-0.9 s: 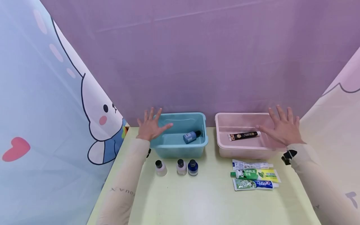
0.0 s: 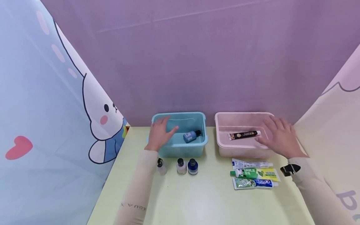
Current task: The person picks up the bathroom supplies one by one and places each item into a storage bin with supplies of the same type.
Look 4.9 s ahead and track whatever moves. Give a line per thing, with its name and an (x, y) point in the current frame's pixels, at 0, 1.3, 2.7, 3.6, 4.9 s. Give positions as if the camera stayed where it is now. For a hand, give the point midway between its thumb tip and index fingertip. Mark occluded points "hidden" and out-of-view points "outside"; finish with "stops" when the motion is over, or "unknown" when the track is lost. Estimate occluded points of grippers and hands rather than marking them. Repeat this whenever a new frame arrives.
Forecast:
green and yellow Darlie toothpaste tube: (256, 174) (256, 174) (256, 173) (256, 172) (257, 162)
left hand: (173, 122) (217, 143) (218, 137) (218, 137) (220, 142)
right hand: (260, 129) (250, 162) (239, 174) (240, 174) (254, 163)

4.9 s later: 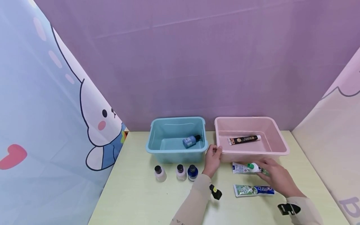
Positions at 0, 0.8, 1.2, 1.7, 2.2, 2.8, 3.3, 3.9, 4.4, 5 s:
green and yellow Darlie toothpaste tube: (259, 169) (265, 168) (264, 163) (263, 157) (262, 150) (261, 143) (262, 137) (261, 132) (259, 131) (258, 131)
right hand: (255, 169) (264, 160) (264, 156) (264, 150) (267, 143) (266, 135) (265, 131) (264, 126) (260, 123) (255, 123)

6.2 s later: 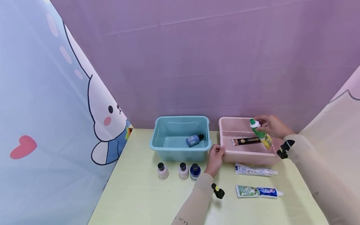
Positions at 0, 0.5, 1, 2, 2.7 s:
green and yellow Darlie toothpaste tube: (261, 134) (260, 135) (259, 138) (254, 139) (246, 145)
right hand: (254, 125) (253, 127) (248, 130) (243, 135) (246, 131)

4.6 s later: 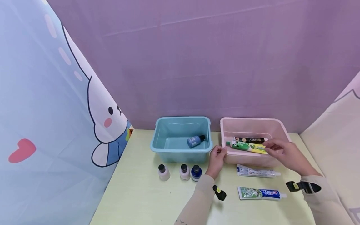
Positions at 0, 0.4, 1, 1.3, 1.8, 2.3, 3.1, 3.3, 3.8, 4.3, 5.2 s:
right hand: (264, 149) (264, 158) (260, 168) (257, 171) (255, 175) (254, 174) (254, 174) (254, 175) (254, 177) (253, 178) (257, 177)

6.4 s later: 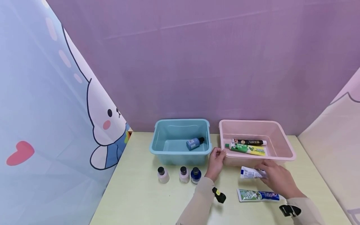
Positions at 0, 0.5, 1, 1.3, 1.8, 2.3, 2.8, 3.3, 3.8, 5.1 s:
white toothpaste tube with blue print: (261, 174) (264, 170) (267, 165) (268, 161) (268, 153) (266, 147) (265, 144) (263, 142) (262, 140) (255, 138)
right hand: (257, 175) (259, 170) (263, 166) (264, 162) (265, 154) (262, 148) (262, 145) (260, 143) (258, 142) (253, 139)

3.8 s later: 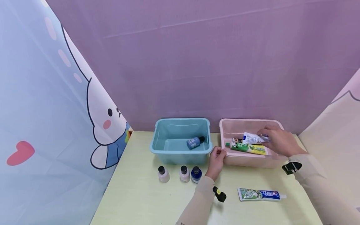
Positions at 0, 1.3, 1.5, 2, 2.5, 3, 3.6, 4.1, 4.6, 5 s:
white toothpaste tube with blue print: (262, 139) (256, 137) (255, 139) (255, 139) (255, 140) (256, 151) hidden hidden hidden hidden
right hand: (259, 141) (253, 138) (252, 140) (250, 141) (253, 141) (254, 137) (254, 137) (256, 141) (262, 152) (260, 166)

